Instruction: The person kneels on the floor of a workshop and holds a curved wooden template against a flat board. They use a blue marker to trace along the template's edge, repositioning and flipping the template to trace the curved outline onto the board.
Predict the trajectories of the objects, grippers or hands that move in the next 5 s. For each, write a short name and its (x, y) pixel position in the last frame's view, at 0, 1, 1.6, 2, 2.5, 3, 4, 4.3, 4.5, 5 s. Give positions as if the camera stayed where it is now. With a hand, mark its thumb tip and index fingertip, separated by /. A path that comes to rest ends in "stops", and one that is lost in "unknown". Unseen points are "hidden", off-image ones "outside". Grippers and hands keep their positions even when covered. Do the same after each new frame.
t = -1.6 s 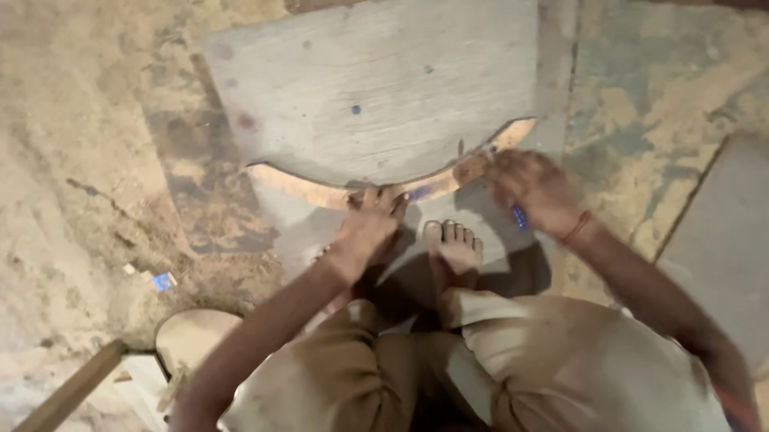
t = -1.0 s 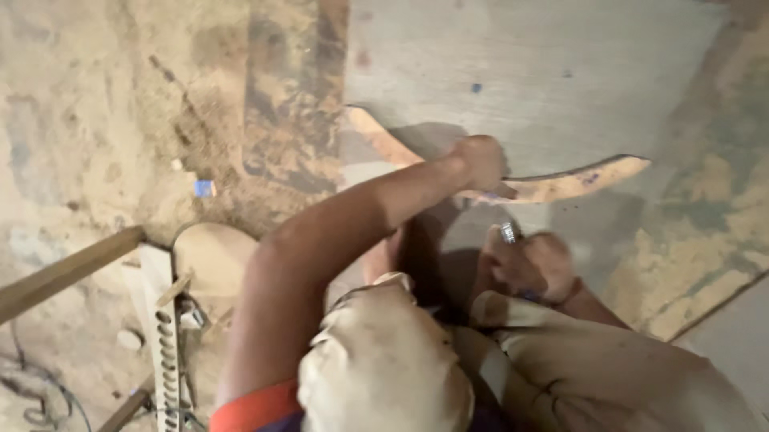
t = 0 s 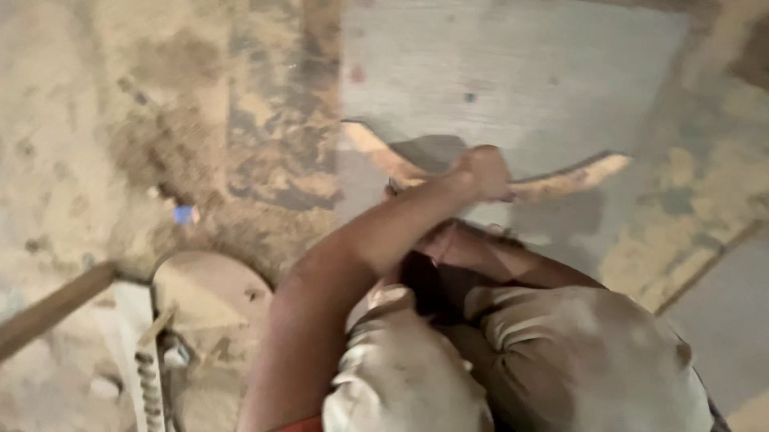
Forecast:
curved wooden template: (475, 188) (471, 194) (508, 201) (477, 192) (474, 189) (466, 188) (467, 218) stops
blue marker pen: (446, 180) (662, 186) (536, 243) (491, 239) (522, 297) (577, 271) (614, 222) stops
left hand: (508, 205)/(487, 189) (473, 184)/(500, 197) (437, 275)/(450, 257) (447, 291)/(455, 274) (378, 139)/(346, 106) (367, 146)/(335, 121) (368, 183)/(335, 151) stops
right hand: (401, 214)/(396, 198) (638, 169)/(636, 164) (518, 218)/(520, 197) (467, 221)/(463, 207) (484, 283)/(480, 271) (564, 239)/(565, 227) (604, 200)/(626, 185) (606, 202)/(626, 189) (601, 199)/(619, 188) (601, 198)/(622, 185)

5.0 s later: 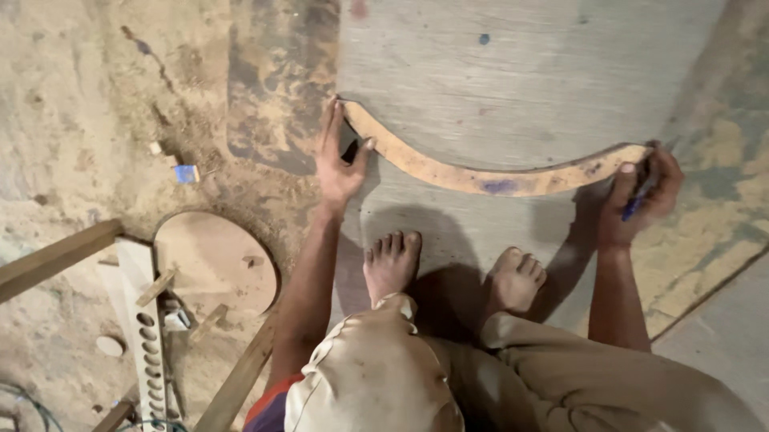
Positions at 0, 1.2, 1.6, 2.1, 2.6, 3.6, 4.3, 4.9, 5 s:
blue marker pen: (638, 196) (639, 193) (642, 191) (470, 125) (375, 84) (654, 127) (696, 167) (569, 228) (555, 241)
left hand: (371, 140)/(337, 104) (390, 157)/(368, 124) (487, 230)/(482, 185) (484, 232)/(483, 183) (482, 230)/(483, 191) (476, 234)/(479, 185) (465, 222)/(476, 184) (502, 192)/(483, 165) (506, 188)/(484, 164)
right hand: (629, 167)/(656, 152) (623, 166)/(656, 154) (624, 165)/(657, 152) (434, 123)/(429, 115) (357, 96)/(358, 94) (623, 146)/(619, 142) (658, 162)/(653, 149) (562, 206)/(564, 191) (533, 221)/(543, 220)

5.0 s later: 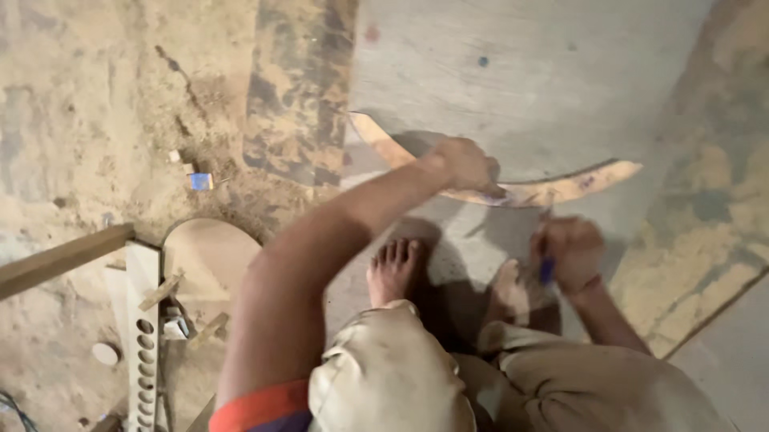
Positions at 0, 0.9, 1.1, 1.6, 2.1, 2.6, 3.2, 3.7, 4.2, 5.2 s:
curved wooden template: (481, 194) (485, 195) (479, 193) (468, 194) (462, 193) (462, 192) (466, 194) (461, 220) stops
blue marker pen: (548, 251) (348, 163) (343, 164) (505, 247) (660, 197) (626, 221) (622, 207) (611, 238) stops
left hand: (502, 200)/(482, 179) (508, 201)/(494, 183) (501, 202)/(485, 185) (499, 201)/(471, 184) (460, 182)/(492, 197) (458, 176)/(490, 187) (368, 148)/(336, 112) (375, 183)/(339, 141) stops
right hand: (527, 232)/(536, 230) (351, 151)/(349, 132) (350, 164)/(350, 136) (506, 250)/(500, 244) (638, 181)/(635, 177) (618, 202)/(621, 195) (610, 184)/(641, 171) (602, 212)/(625, 201) stops

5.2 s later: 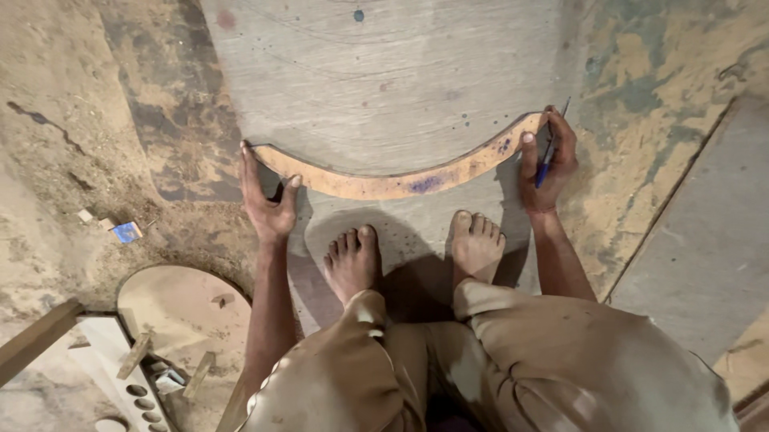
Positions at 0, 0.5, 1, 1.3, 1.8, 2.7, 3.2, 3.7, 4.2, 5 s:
blue marker pen: (549, 155) (546, 154) (546, 158) (547, 156) (558, 158) (271, 120) (393, 170) (514, 119) (565, 84) (490, 204)
left hand: (299, 176)/(244, 148) (302, 174)/(250, 146) (299, 175)/(247, 148) (379, 210)/(347, 170) (429, 234)/(415, 185) (419, 219)/(417, 181) (424, 229)/(414, 187) (422, 237)/(410, 187) (418, 237)/(408, 187) (391, 194)/(413, 181)
right hand: (530, 135)/(551, 113) (524, 134)/(550, 113) (524, 135)/(550, 114) (525, 136)/(551, 114) (548, 139)/(567, 113) (261, 139)/(256, 132) (379, 177)/(373, 172) (509, 134)/(500, 132) (538, 112)/(534, 106) (474, 189)/(472, 171)

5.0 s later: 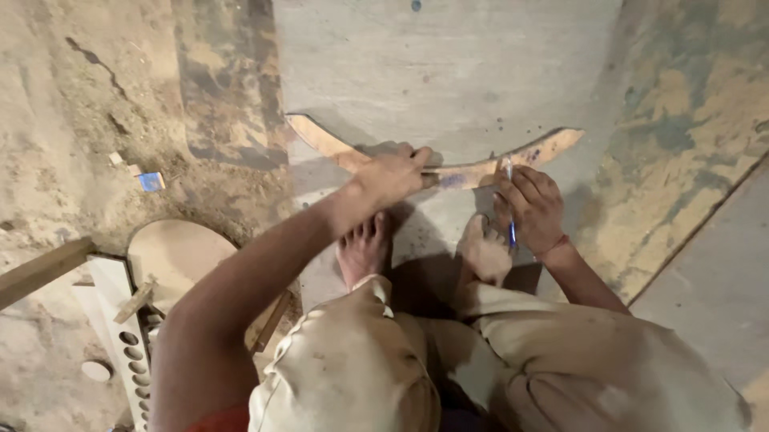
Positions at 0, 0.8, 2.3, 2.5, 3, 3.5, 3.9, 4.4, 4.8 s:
curved wooden template: (430, 179) (442, 177) (423, 181) (423, 181) (426, 182) (418, 203) stops
blue marker pen: (511, 212) (311, 176) (600, 173) (575, 183) (578, 178) (568, 201) (561, 211) stops
left hand: (414, 187)/(437, 179) (451, 177)/(445, 167) (403, 157)/(444, 175) (405, 160)/(444, 177) (376, 155)/(394, 136) (323, 173)/(283, 138) (335, 189)/(286, 152) (341, 186)/(290, 146) (338, 188)/(291, 152)
right hand: (497, 195)/(499, 176) (312, 158)/(303, 139) (582, 154)/(582, 147) (567, 163)/(571, 155) (570, 156)/(586, 142) (551, 178)/(574, 163) (552, 186)/(572, 172) stops

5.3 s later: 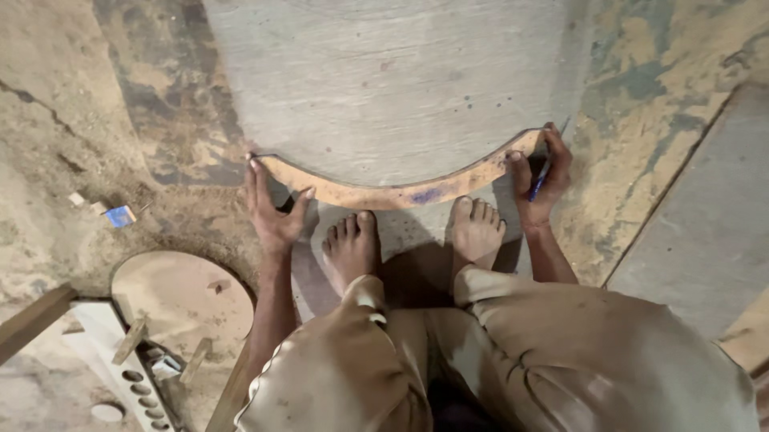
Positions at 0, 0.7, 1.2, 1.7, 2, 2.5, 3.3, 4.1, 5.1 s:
blue marker pen: (544, 170) (545, 165) (353, 145) (293, 145) (350, 173) (492, 158) (601, 113) (465, 210) (449, 238)
left hand: (311, 190)/(255, 161) (408, 238)/(402, 201) (398, 235)/(400, 199) (388, 225)/(398, 193) (398, 238)/(392, 206) (400, 242)/(403, 204) (397, 250)/(403, 203) (396, 255)/(403, 227) (411, 187)/(422, 186)
right hand: (522, 154)/(549, 133) (516, 150)/(548, 127) (328, 156)/(321, 147) (280, 151)/(274, 149) (339, 182)/(330, 172) (485, 166)/(476, 166) (576, 127)/(574, 124) (454, 217)/(449, 198) (439, 224)/(438, 202)

